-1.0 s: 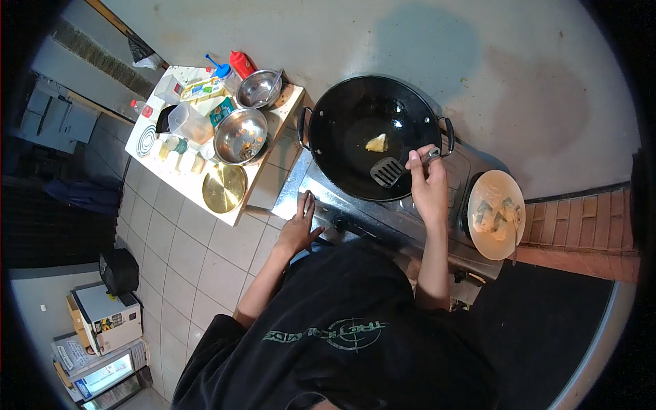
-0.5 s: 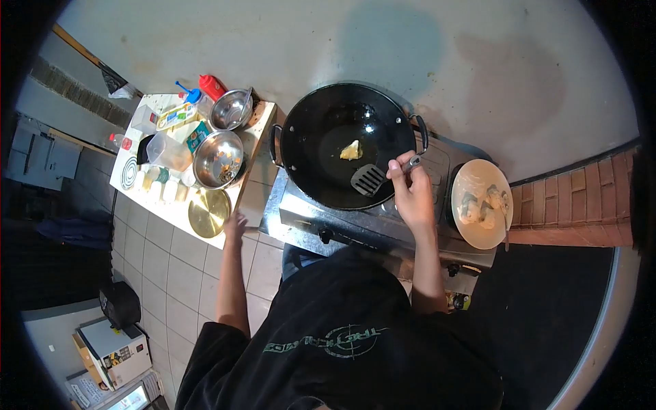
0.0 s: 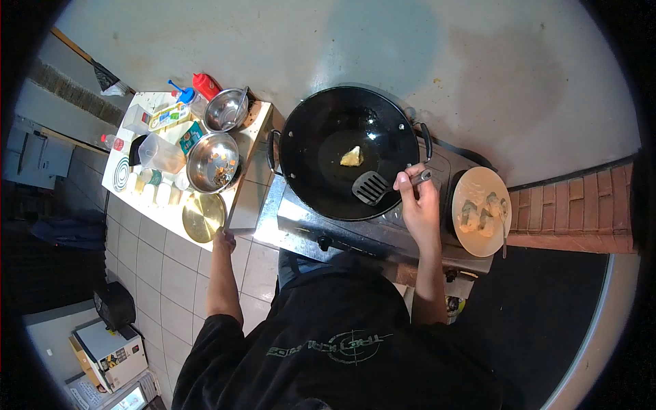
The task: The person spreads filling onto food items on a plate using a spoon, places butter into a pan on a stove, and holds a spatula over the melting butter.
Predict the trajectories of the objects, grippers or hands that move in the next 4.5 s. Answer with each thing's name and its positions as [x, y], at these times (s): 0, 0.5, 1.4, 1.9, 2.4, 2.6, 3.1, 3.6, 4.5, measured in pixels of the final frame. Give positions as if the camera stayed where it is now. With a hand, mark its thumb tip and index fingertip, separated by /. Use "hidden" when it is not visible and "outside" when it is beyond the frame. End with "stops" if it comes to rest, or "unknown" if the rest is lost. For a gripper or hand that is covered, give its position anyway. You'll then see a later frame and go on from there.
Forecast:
slotted spatula: [383, 186] [376, 190] [377, 189] [372, 173] [375, 182] [369, 175] [376, 176] [381, 176] [374, 164]
left hand: [218, 222]/[223, 227] [208, 224]/[211, 221] [222, 230]/[228, 231] [297, 225]/[293, 227] [307, 247]/[289, 220] [306, 248]/[289, 219] stops
right hand: [401, 172]/[403, 180] [400, 176]/[401, 183] [396, 171]/[398, 178] [383, 157]/[392, 161] [383, 157]/[391, 160] [379, 156]/[387, 159] [384, 153]/[392, 153] [387, 153]/[395, 149] [386, 146]/[391, 155]

